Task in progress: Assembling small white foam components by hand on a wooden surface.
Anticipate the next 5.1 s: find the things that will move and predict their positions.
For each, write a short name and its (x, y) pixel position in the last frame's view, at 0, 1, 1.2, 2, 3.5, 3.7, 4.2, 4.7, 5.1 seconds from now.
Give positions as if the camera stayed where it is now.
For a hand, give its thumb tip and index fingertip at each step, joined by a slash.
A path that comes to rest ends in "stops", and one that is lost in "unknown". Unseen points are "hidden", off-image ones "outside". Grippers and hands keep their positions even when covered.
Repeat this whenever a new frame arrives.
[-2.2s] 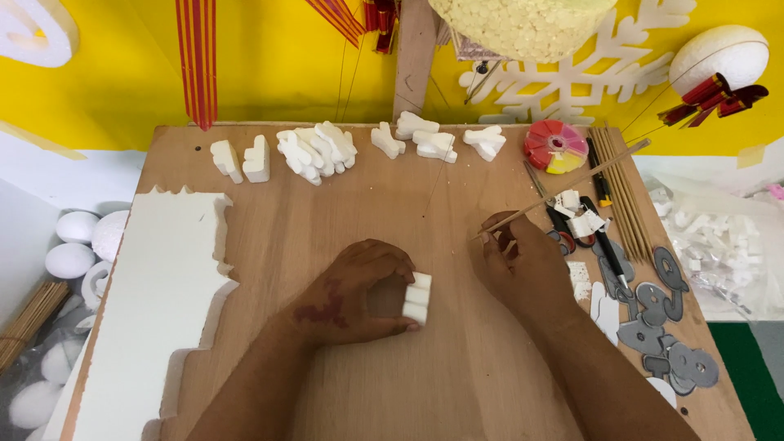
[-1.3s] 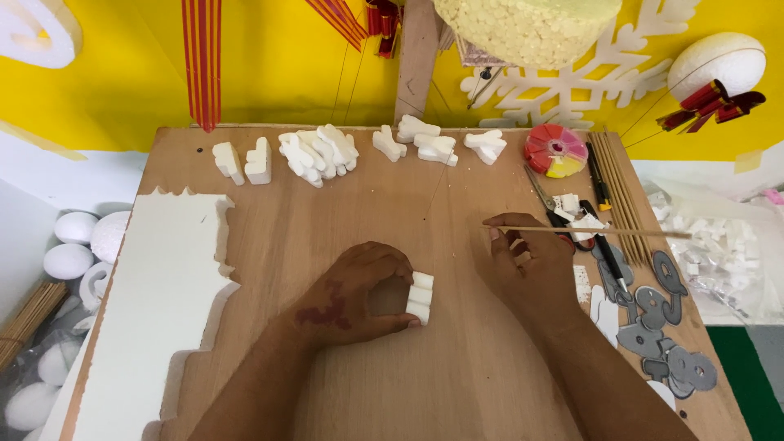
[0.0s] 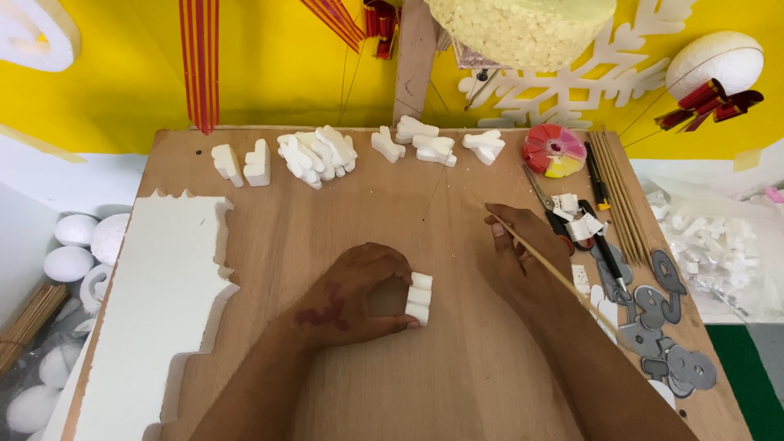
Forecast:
small stepped white foam piece: (419, 298) (432, 290) (433, 284) (441, 279) (441, 273) stops
thin wooden skewer: (548, 266) (483, 238) stops
left hand: (414, 322)/(411, 283) (430, 319)/(421, 282) (430, 313)/(425, 268) (425, 291)/(428, 268) (423, 283)/(427, 258) (423, 286)/(429, 257) (421, 288)/(426, 257) (422, 291)/(428, 262) (421, 288)/(431, 263)
right hand: (499, 223)/(486, 210) (486, 260)/(495, 262) (439, 313)/(435, 259) (443, 290)/(439, 262) (442, 286)/(443, 253) (445, 285)/(445, 254) (447, 289)/(448, 253) (444, 303)/(451, 239) (445, 300)/(454, 238)

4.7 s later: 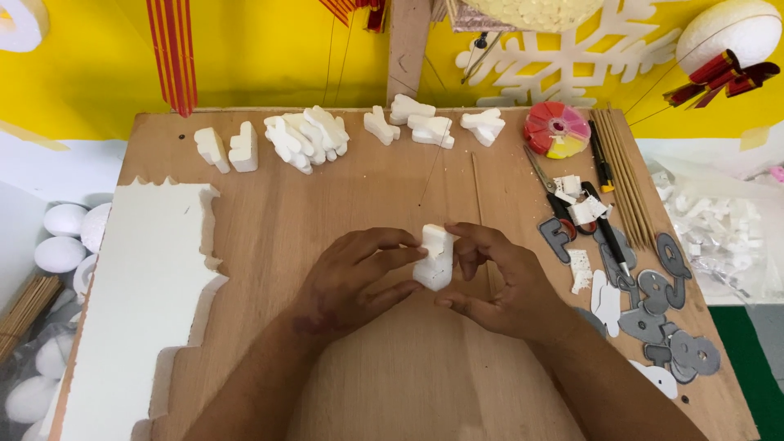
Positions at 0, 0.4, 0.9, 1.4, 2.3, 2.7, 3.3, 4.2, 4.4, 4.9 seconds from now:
left hand: (416, 281)/(422, 252) (415, 278)/(425, 253) (414, 273)/(425, 255) (416, 274)/(427, 262) (414, 270)/(417, 238) (403, 263)/(404, 234) (411, 270)/(411, 242) (412, 273)/(410, 238) (413, 273)/(410, 241) (415, 273)/(413, 249)
right hand: (439, 293)/(447, 227) (441, 290)/(450, 226) (444, 273)/(456, 233) (450, 268)/(460, 248) (458, 258)/(470, 237) (451, 269)/(471, 237) (442, 277)/(450, 259) (439, 273)/(441, 270) (438, 272)/(441, 269) (434, 286)/(444, 265)

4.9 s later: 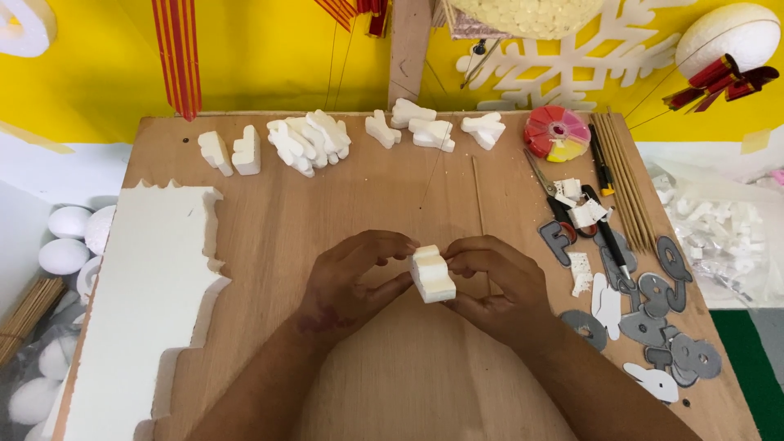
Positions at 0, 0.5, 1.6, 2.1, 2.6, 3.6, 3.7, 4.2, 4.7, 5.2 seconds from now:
small stepped white foam piece: (431, 273) (430, 275) (458, 226) (440, 197) (436, 198) stops
left hand: (415, 274)/(413, 250) (415, 273)/(413, 250) (390, 266)/(398, 232) (384, 226)/(386, 196) (401, 230)/(400, 182) stops
right hand: (434, 287)/(444, 267) (435, 281)/(444, 266) (455, 243)/(457, 212) (444, 216)/(442, 185) (438, 216)/(436, 186) (440, 209)/(433, 179) stops

